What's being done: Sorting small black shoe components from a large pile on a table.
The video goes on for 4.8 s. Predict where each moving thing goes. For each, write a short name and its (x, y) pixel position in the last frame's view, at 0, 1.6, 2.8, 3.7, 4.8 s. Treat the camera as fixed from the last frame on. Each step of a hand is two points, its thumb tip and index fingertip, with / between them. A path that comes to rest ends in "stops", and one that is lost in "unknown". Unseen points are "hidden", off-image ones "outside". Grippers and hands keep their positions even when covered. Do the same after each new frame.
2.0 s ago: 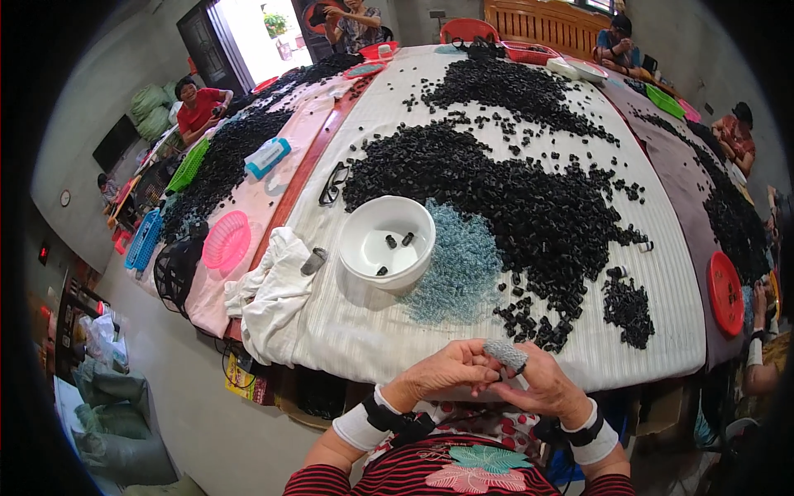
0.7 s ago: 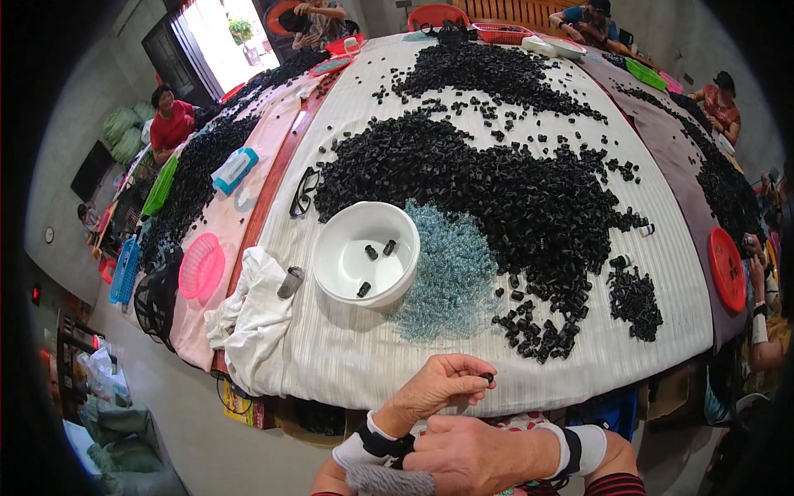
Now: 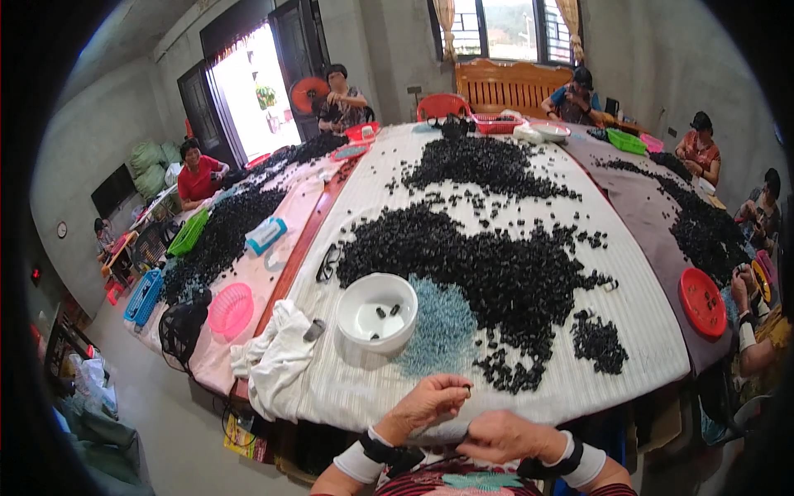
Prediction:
left hand: (463, 391)/(469, 387) (455, 390)/(457, 386) (480, 392)/(478, 381) (479, 396)/(476, 385) (463, 392)/(462, 385)
right hand: (462, 454)/(480, 444) (519, 366)/(518, 366) (490, 384)/(487, 370) (490, 389)/(488, 378) (501, 363)/(500, 358)

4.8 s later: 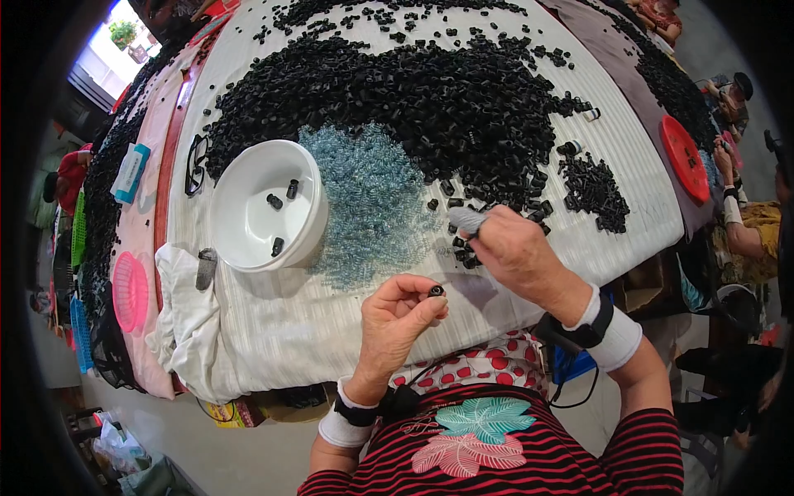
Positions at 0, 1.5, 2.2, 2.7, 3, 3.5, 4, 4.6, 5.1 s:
small black plastic cord lock: (437, 291) (452, 279) (455, 280) (450, 272) (456, 275) (460, 278) (462, 282) (466, 304) (346, 257)
left hand: (437, 301)/(431, 289) (454, 289)/(448, 275) (455, 285)/(453, 278) (444, 279)/(451, 273) (449, 280)/(455, 274) (455, 282)/(460, 282) (452, 281)/(459, 283) (451, 306)/(455, 301) (256, 220)/(276, 212)
right hand: (479, 242)/(477, 237) (465, 273)/(469, 252) (470, 275)/(478, 267) (454, 310)/(472, 272) (455, 300)/(472, 280) (458, 298)/(475, 279) (457, 300)/(476, 283) (457, 314)/(478, 303) (504, 244)/(510, 238)

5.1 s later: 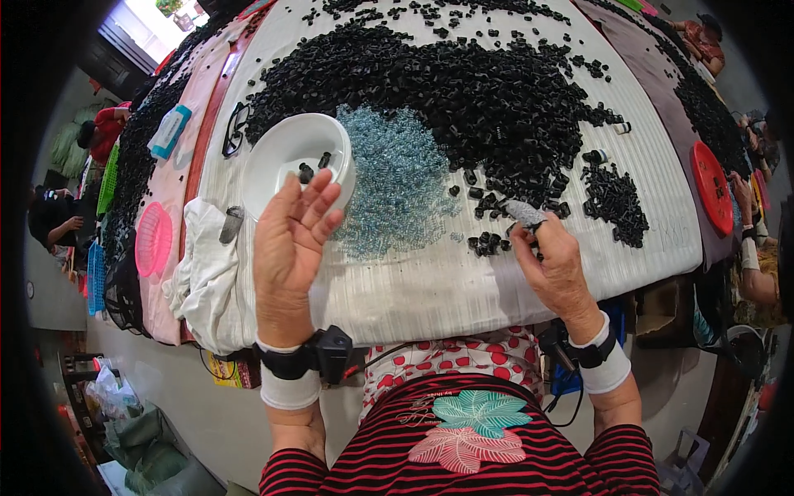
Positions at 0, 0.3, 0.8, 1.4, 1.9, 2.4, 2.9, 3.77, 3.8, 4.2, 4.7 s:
small black plastic cord lock: (366, 226) (305, 191) stops
small black plastic cord lock: hidden hidden hidden (432, 255) (422, 258) (428, 257) (430, 256) (443, 262) (444, 261) (456, 260) (460, 264)
left hand: (287, 180)/(306, 176) (342, 211)/(355, 208) (437, 256)/(444, 256) (422, 251)/(425, 246) (410, 256)/(417, 250) (419, 251)/(424, 248) (425, 255)/(427, 253) (442, 260)/(456, 247) (444, 261)/(456, 248) (447, 263)/(460, 249) (457, 274)/(458, 259)
right hand: (519, 238)/(525, 232) (488, 249)/(492, 242) (485, 194)/(482, 189) (477, 250)/(479, 235) (465, 255)/(466, 250) (473, 256)/(475, 250) (473, 260)/(475, 252) (523, 252)/(537, 202) (509, 262)/(521, 211) (479, 268)/(482, 247) (483, 270)/(486, 255)

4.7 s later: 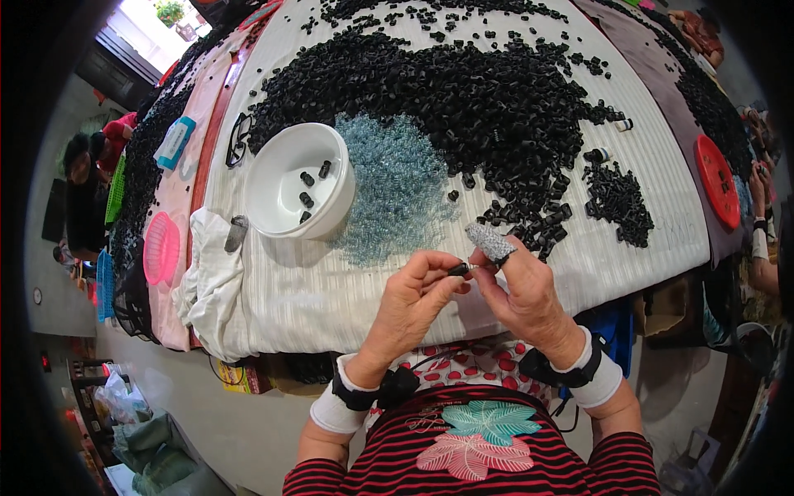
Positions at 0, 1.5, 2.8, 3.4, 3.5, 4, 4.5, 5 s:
small black plastic cord lock: (459, 269) (451, 266) (451, 253) (454, 235) (455, 233) (447, 222) (440, 220) (447, 217)
left hand: (456, 280)/(457, 265) (448, 278)/(450, 263) (450, 266)/(450, 250) (458, 246)/(453, 233) (456, 243)/(452, 230) (449, 230)/(446, 220) (435, 224)/(444, 217) (438, 220)/(448, 218)
right hand: (481, 275)/(483, 260) (483, 277)/(484, 248) (470, 244)/(467, 223) (472, 228)/(491, 231) (472, 224)/(489, 225) (458, 214)/(474, 217) (442, 254)/(446, 216) (456, 234)/(458, 207)

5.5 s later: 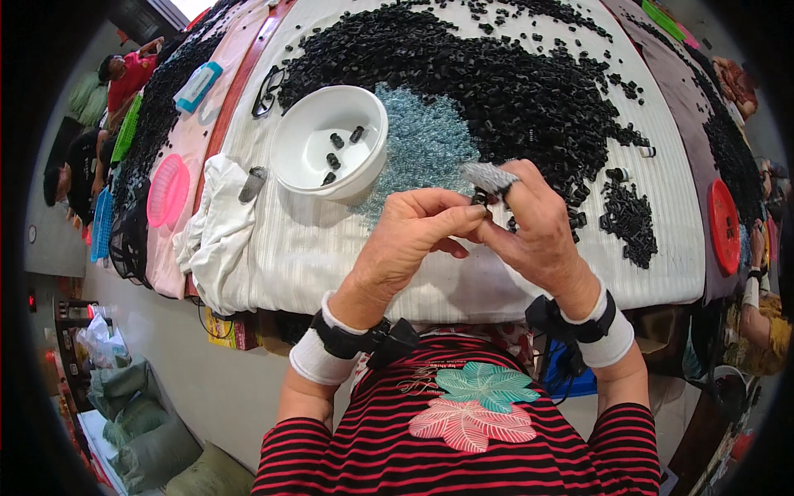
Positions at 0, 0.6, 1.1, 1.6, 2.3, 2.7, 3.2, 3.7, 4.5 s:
small black plastic cord lock: (481, 205) (402, 176) (347, 159) stops
small black plastic cord lock: hidden hidden hidden hidden (439, 242) (438, 236) (435, 238) (469, 238) (481, 243)
left hand: (471, 209)/(479, 208) (314, 151)/(339, 146) (388, 197)/(402, 199) (436, 220)/(442, 220) (429, 239)/(432, 231) (429, 236)/(433, 228) (425, 241)/(429, 232) (463, 246)/(464, 231) (475, 254)/(478, 238)
right hand: (483, 215)/(494, 187) (517, 242)/(522, 230) (524, 215)/(522, 207) (510, 218)/(516, 209) (499, 215)/(491, 204) (514, 213)/(514, 206) (535, 206)/(531, 198) (511, 229)/(517, 219) (502, 244)/(506, 229)

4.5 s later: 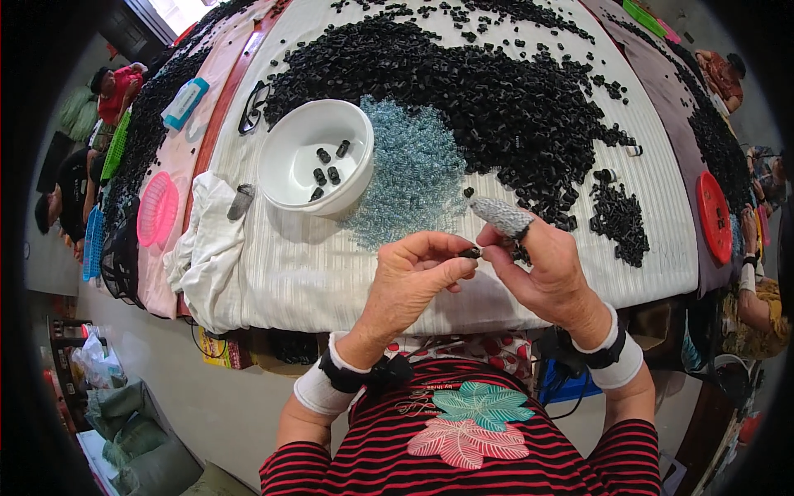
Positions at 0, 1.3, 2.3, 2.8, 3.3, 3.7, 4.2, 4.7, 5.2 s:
small black plastic cord lock: (470, 253) (448, 236) (456, 238) (461, 238) (463, 239) (465, 236) (470, 241) (456, 252) (455, 264)
left hand: (465, 264)/(467, 248) (441, 245)/(443, 233) (453, 248)/(451, 237) (461, 250)/(457, 234) (464, 246)/(461, 236) (456, 237)/(465, 237) (458, 241)/(466, 242) (448, 253)/(454, 256) (441, 258)/(448, 259)
right hand: (491, 252)/(494, 237) (491, 207)/(488, 204) (492, 206)/(495, 198) (482, 235)/(490, 218) (481, 238)/(496, 237) (461, 273)/(486, 240) (466, 261)/(489, 245) (451, 270)/(479, 263) (452, 275)/(476, 270)

